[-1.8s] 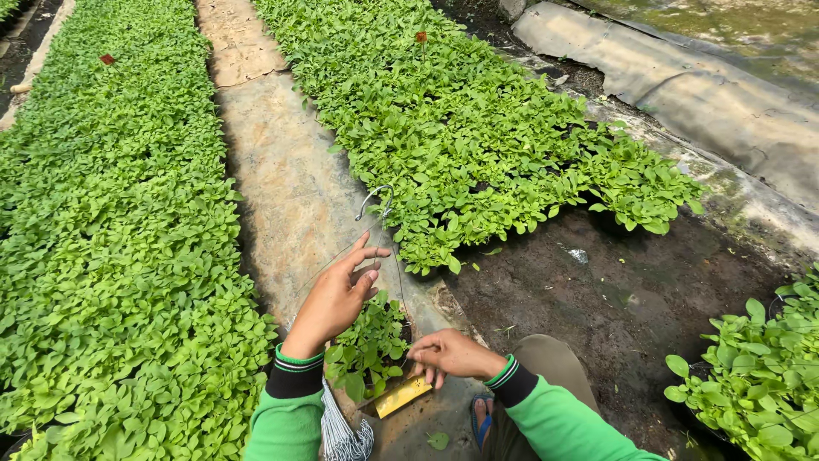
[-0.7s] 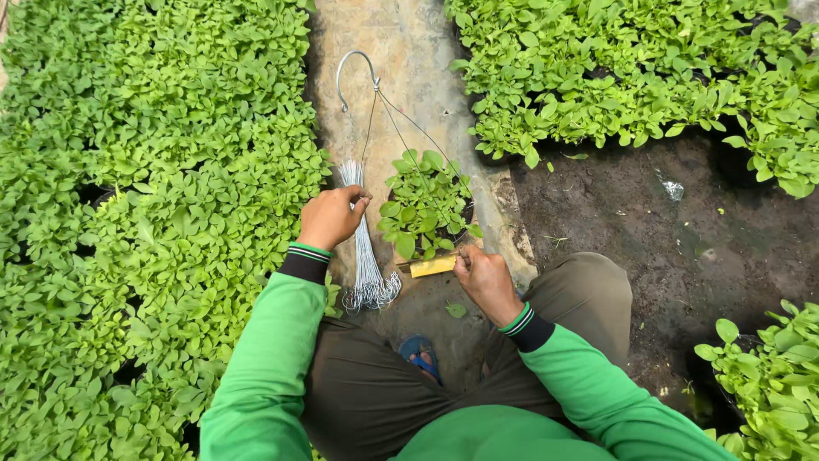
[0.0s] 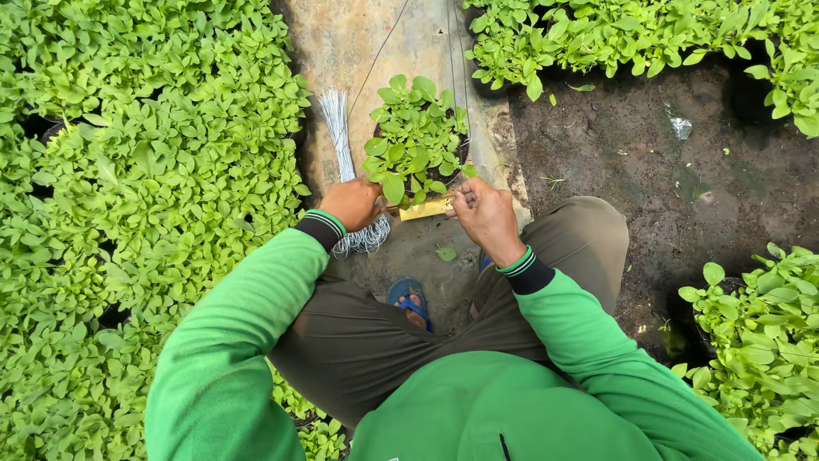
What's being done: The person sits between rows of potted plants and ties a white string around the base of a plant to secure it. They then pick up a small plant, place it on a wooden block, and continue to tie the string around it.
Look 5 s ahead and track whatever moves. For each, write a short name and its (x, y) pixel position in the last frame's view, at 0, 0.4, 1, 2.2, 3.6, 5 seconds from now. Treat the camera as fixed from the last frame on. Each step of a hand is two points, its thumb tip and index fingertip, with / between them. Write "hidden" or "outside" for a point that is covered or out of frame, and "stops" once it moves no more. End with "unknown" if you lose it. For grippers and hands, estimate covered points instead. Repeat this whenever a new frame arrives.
leafy plant in black pot: (417, 138) (420, 136) (432, 127) (465, 121) (445, 129) (441, 123)
wire pot hanger with hook: (422, 45) (430, 43) outside outside outside outside
left hand: (382, 210)/(376, 195) (384, 197)/(376, 190) (383, 182)/(382, 171) (419, 139)/(437, 125) (440, 152)/(457, 122) (409, 140)/(419, 112)
right hand: (455, 193)/(457, 196) (456, 191)/(458, 194) (460, 179)/(462, 183) (445, 167)/(442, 174) (449, 150)/(449, 141) (438, 161)/(428, 150)

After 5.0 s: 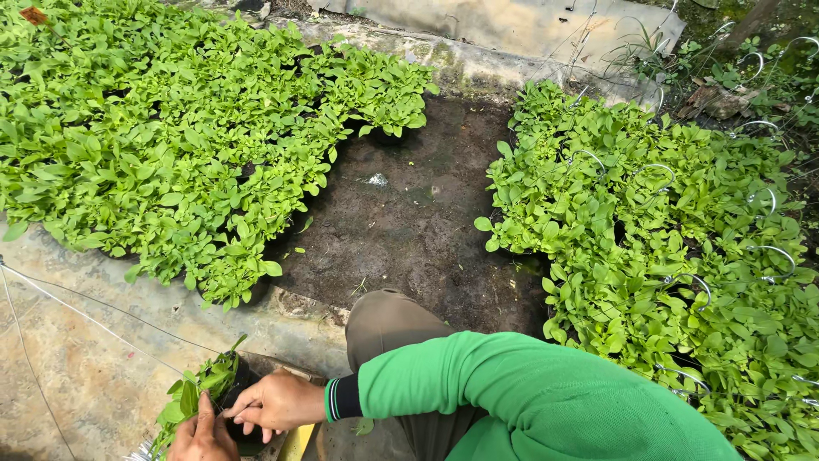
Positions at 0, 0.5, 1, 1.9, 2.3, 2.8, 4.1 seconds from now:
leafy plant in black pot: (211, 400) (208, 419) (186, 449) outside outside (236, 418) (205, 440)
wire pot hanger with hook: (70, 314) (87, 311) (95, 324) (141, 354) (127, 350) (192, 342) (148, 308)
left hand: (222, 417)/(205, 393) (241, 417)/(234, 379) (235, 418)/(212, 385) (204, 457)/(212, 438) (193, 454)/(191, 438) outside outside
right hand: (242, 420)/(229, 421) (253, 398)/(258, 393) (266, 374)/(271, 360) (300, 442)/(284, 449) (271, 455)/(274, 450) (278, 452)/(277, 447) (263, 442)/(261, 441)

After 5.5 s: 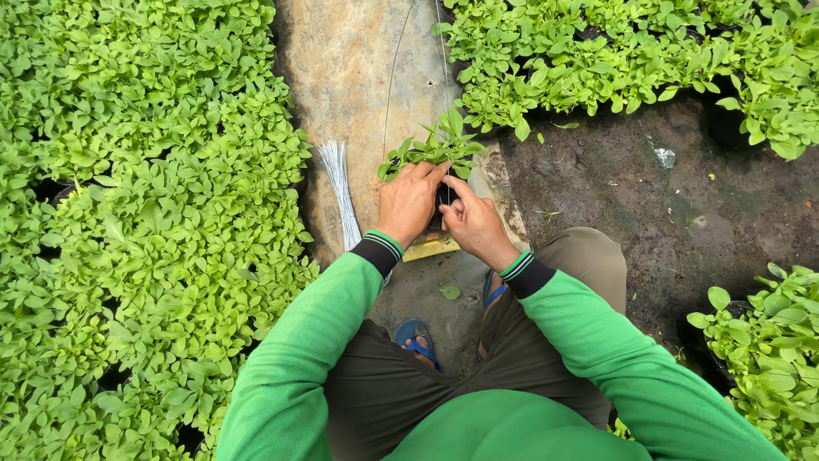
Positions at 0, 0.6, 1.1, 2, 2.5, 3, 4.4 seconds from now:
leafy plant in black pot: (435, 166) (442, 170) (451, 168) (464, 172) (464, 178) (468, 173) (698, 349)
wire pot hanger with hook: (429, 58) (452, 53) (469, 10) (493, 7) (492, 20) (457, 23) (762, 382)
left hand: (435, 189)/(447, 163) (439, 189)/(446, 175) (454, 199)/(459, 180) (461, 186)/(454, 181) (464, 200)/(463, 179) (481, 205)/(487, 184) (373, 189)/(356, 156)
right hand: (444, 209)/(443, 179) (459, 192)/(459, 177) (464, 188)/(464, 172) (466, 191)/(470, 176) (472, 197)/(471, 188) (487, 184)/(493, 178) (682, 370)/(686, 364)

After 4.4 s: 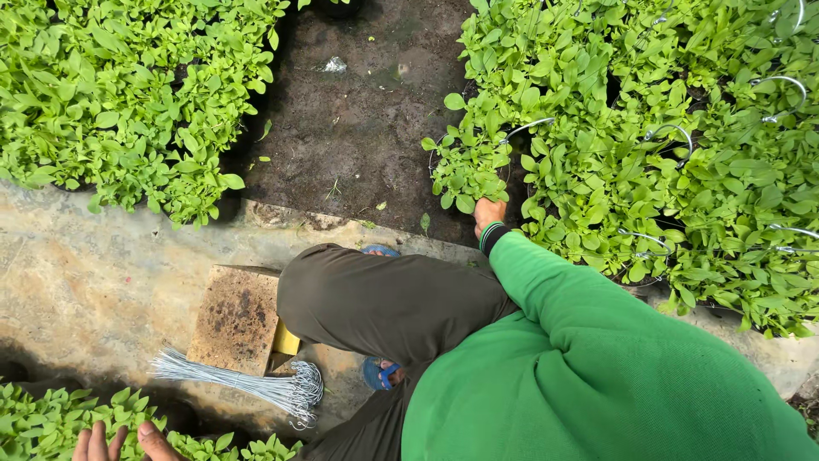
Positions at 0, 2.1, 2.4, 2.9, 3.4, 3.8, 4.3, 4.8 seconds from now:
leafy plant in black pot: hidden (334, 8) (315, 14) (224, 250) (230, 330) (162, 395) stops
left hand: (141, 419)/(90, 428) (292, 282)/(290, 288) (180, 360)/(142, 375) (164, 433)/(107, 443) (194, 450)/(162, 445) (220, 378)/(215, 372) (220, 372)/(216, 370) (224, 367)/(222, 367)
right hand: (482, 184)/(480, 177) outside (347, 39)/(347, 36) (271, 221)/(273, 230) (259, 282)/(271, 284) (206, 292)/(203, 306) (228, 363)/(213, 365) (240, 352)/(230, 356)

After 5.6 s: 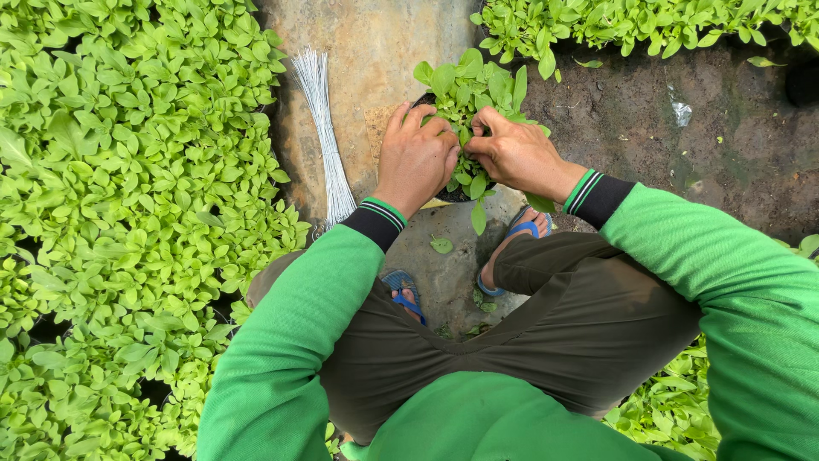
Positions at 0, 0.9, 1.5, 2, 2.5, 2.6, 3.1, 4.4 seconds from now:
left hand: (454, 151)/(450, 145) (453, 143)/(463, 140) (452, 159)/(462, 155) (405, 137)/(416, 136) (397, 127)/(416, 115) (400, 132)/(423, 127) (404, 150)/(419, 159) (422, 164)/(450, 155)
right hand: (478, 158)/(471, 154) (523, 167)/(491, 149) (526, 168)/(501, 159) (537, 149)/(522, 141) (514, 145)/(492, 131) (499, 149)/(472, 133) (445, 121)/(429, 113) (457, 148)/(449, 137)

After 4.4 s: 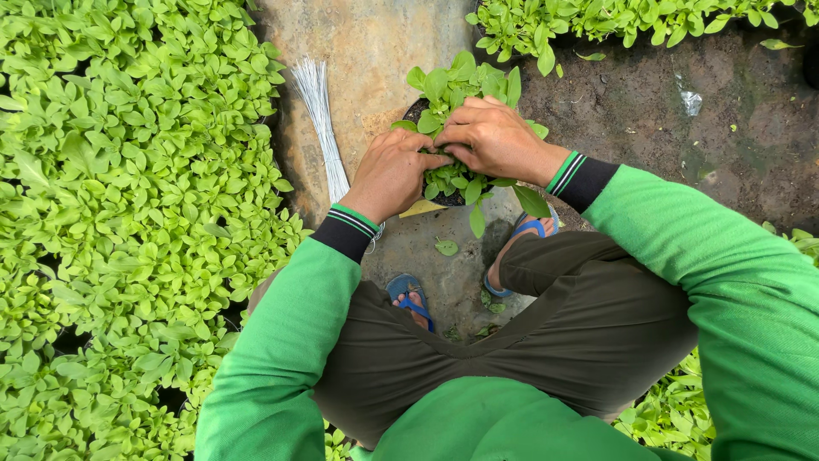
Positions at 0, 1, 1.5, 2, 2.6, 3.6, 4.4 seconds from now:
leafy plant in black pot: (463, 133) (463, 133) (463, 133) (463, 130) (458, 137) (454, 161) (460, 160)
left hand: (417, 173)/(445, 162) (405, 163)/(431, 157) (417, 137)/(416, 117) (421, 133)/(420, 110) (405, 151)/(400, 185) (473, 264)/(471, 244) (484, 242)/(482, 205)
right hand: (451, 155)/(443, 144) (462, 148)/(457, 138) (464, 126)/(465, 116) (559, 107)/(558, 98) (524, 63)/(491, 75) (520, 204)/(518, 198) (520, 195)/(520, 189)

